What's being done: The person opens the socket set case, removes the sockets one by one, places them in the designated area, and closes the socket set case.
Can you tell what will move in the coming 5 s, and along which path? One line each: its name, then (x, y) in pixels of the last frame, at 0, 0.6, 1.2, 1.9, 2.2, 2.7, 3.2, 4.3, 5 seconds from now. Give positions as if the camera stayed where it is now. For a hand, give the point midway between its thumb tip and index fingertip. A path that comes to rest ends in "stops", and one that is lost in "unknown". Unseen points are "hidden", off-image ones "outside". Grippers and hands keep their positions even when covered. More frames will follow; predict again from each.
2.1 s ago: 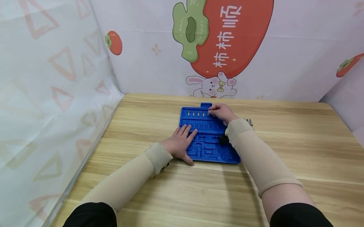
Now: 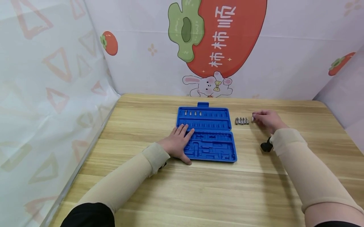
right hand: (254, 115) (252, 118) (251, 119) (251, 119) (250, 117) (218, 105) (203, 107) (200, 108) (201, 111)

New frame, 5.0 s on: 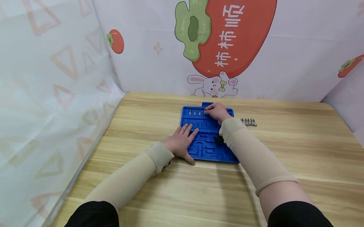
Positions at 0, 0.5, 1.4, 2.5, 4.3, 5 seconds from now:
small silver bit socket: (205, 113) (207, 111) (231, 106) (260, 117) (258, 124) (258, 124)
right hand: (205, 111) (209, 108) (232, 102) (260, 114) unknown

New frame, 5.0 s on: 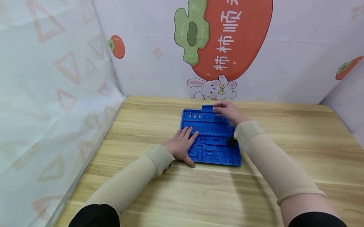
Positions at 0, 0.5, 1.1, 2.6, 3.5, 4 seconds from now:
small silver bit socket: (200, 116) (200, 116) (200, 116) (200, 116) (200, 113) (210, 108)
right hand: (214, 107) (202, 110) (200, 110) (201, 112) (201, 112) (212, 106)

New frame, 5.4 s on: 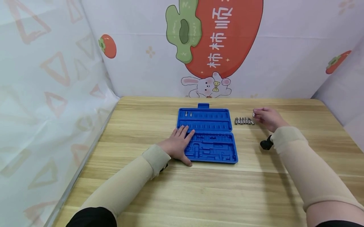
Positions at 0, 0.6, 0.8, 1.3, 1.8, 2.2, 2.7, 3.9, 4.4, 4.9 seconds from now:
small silver bit socket: (254, 114) (257, 120) stops
right hand: (253, 111) (257, 118) (256, 119) (255, 119) (255, 120) (256, 121) (249, 109) (193, 110) (190, 110) (190, 113)

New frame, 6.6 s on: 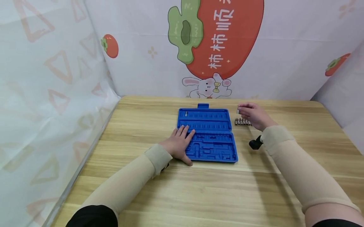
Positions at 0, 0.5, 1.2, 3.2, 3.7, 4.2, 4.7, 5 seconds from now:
small silver bit socket: (238, 111) (258, 113) (260, 122) stops
right hand: (239, 108) (257, 110) (259, 119) (254, 109) (223, 103) (200, 106) (187, 109) (185, 111)

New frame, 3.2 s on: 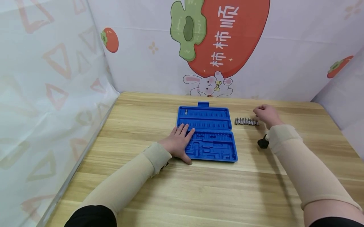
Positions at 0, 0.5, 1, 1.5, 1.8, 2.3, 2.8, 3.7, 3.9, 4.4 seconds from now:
right hand: (255, 109) (224, 102) (201, 104) (188, 107) (185, 109) (187, 108) (186, 109) (185, 110) (185, 110) (187, 108)

